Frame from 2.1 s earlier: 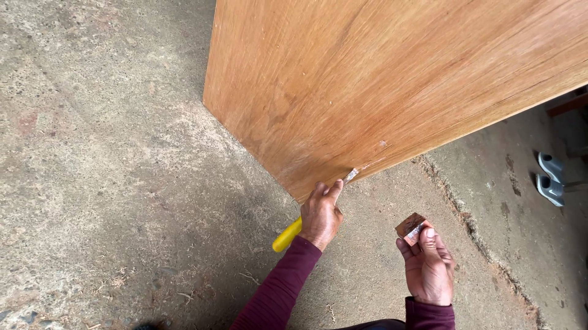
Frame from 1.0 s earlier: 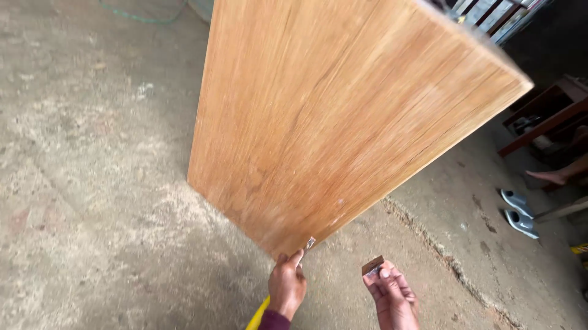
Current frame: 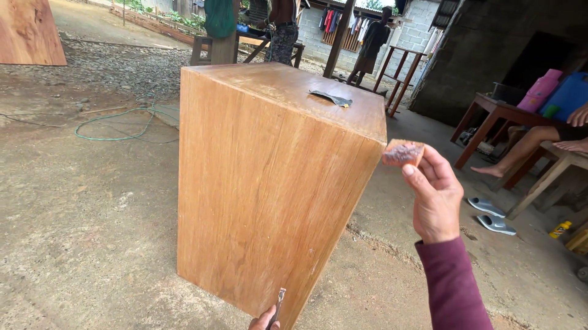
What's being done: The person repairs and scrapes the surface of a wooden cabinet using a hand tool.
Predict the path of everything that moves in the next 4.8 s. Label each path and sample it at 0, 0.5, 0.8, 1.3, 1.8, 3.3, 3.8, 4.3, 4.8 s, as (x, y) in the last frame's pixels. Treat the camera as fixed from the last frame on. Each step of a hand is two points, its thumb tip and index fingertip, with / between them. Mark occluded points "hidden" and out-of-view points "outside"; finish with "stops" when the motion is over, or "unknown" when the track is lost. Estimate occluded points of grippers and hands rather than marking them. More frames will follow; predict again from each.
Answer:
yellow-handled chisel: (273, 321) (271, 324) (267, 326) (273, 329) outside (303, 312) (297, 317) stops
small reddish wood block with putty: (402, 153) (367, 127) stops
left hand: (278, 315)/(278, 301) (274, 317)/(271, 303) (270, 321)/(268, 307) (277, 326)/(273, 306) (302, 328)/(299, 316) (306, 304)/(307, 281) (305, 310)/(304, 282) stops
right hand: (408, 169)/(420, 146) (370, 138)/(378, 128) (370, 136)/(392, 121) (358, 170)/(356, 162) (383, 160)/(370, 146) (385, 171)/(378, 148) (389, 169)/(385, 148) (387, 168)/(390, 145) (393, 171)/(391, 145)

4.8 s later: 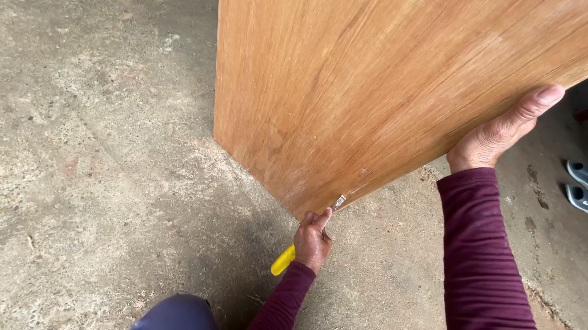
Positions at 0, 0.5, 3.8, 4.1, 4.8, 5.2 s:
yellow-handled chisel: (309, 235) (310, 236) (300, 246) (305, 261) (310, 220) (306, 198)
left hand: (322, 230)/(330, 208) (322, 232)/(329, 210) (306, 243)/(304, 226) (310, 237)/(309, 221) (313, 197)/(314, 184) (313, 189)/(312, 171)

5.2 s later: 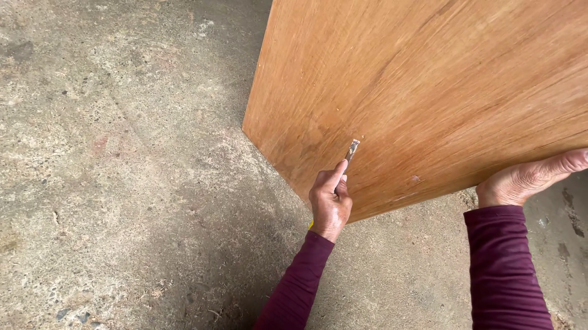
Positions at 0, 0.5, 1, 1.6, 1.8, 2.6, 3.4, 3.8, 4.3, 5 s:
yellow-handled chisel: (334, 188) (334, 180) (335, 179) (349, 185) (323, 191) (312, 178) (307, 136) (306, 125) (307, 129) (317, 127)
left hand: (341, 179)/(344, 160) (342, 173)/(344, 153) (343, 172)/(345, 151) (352, 183)/(354, 158) (334, 181)/(339, 159) (326, 170)/(335, 148) (343, 145)/(346, 139) (345, 136)/(345, 133) (344, 142)/(346, 137) (351, 143)/(351, 140)
right hand: (577, 166)/(583, 119) (568, 168)/(575, 121) (562, 164)/(567, 118) (571, 159)/(572, 114) (573, 160)/(579, 116) (570, 161)/(580, 123) (571, 154)/(572, 118) (572, 154)/(572, 118) (573, 155)/(571, 119) (568, 157)/(568, 123)

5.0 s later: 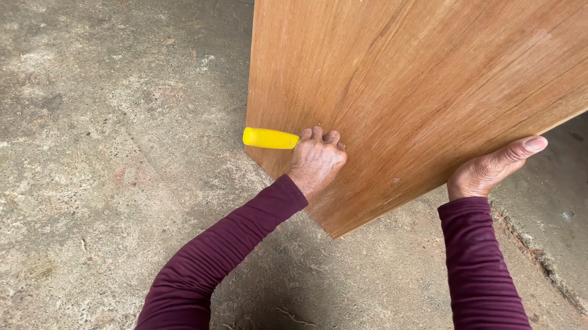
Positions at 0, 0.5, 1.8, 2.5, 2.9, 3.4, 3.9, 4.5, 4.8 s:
yellow-handled chisel: (297, 141) (293, 142) (302, 192) (283, 179) (289, 174) (288, 172) (290, 169) (292, 167) (292, 173)
left hand: (331, 153)/(330, 150) (325, 152)/(328, 147) (322, 181)/(322, 163) (297, 161)/(297, 148) (303, 161)/(303, 150) (300, 156)/(299, 143) (301, 155)/(300, 141) (301, 157)/(302, 141) (302, 160)/(302, 146)
right hand: (533, 150)/(540, 115) (535, 150)/(539, 113) (533, 150)/(539, 114) (531, 151)/(546, 117) (539, 154)/(552, 115) (530, 161)/(552, 121) (526, 162)/(546, 124) (522, 160)/(535, 121) (525, 158)/(549, 121)

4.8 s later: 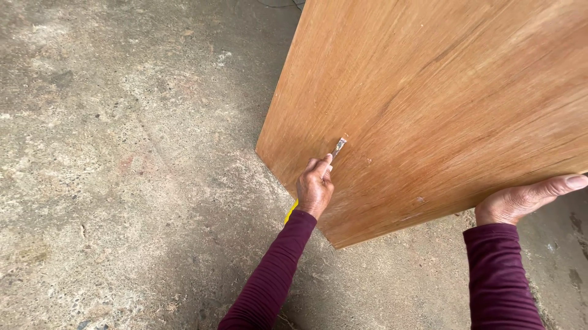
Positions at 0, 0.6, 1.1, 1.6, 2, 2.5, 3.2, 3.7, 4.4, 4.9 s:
yellow-handled chisel: (315, 181) (310, 178) (311, 176) (315, 176) (309, 179) (312, 178) (310, 181) (288, 190) (325, 240) (341, 255)
left hand: (326, 169)/(329, 154) (323, 173)/(328, 153) (323, 172)/(329, 153) (321, 175)/(325, 149) (318, 177)/(324, 149) (321, 176)/(329, 150) (323, 178)/(330, 154) (302, 176)/(307, 163) (336, 223)/(338, 215) (344, 228)/(353, 230)
right hand: (561, 192)/(579, 159) (566, 200)/(583, 167) (559, 202)/(576, 165) (562, 205)/(571, 164) (560, 203)/(574, 166) (559, 203)/(568, 160) (560, 204)/(574, 168) (568, 176)/outside outside/(359, 328) unknown

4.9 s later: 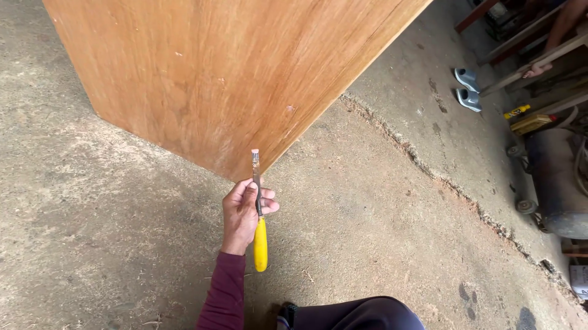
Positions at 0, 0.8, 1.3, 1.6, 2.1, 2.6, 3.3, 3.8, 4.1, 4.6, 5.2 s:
yellow-handled chisel: (259, 211) (272, 213) (266, 204) (265, 196) (265, 190) (252, 200) (249, 199) (248, 203) (256, 193) (257, 191) (262, 192)
left hand: (253, 183)/(263, 181) (270, 192)/(267, 176) (275, 188)/(268, 173) (272, 182)/(268, 166) (270, 184)/(270, 164) (265, 190)/(266, 167) (266, 189)/(266, 166) (265, 192)/(266, 170) (273, 188)/(273, 164) (273, 186)/(274, 161) (279, 187)/(279, 162)

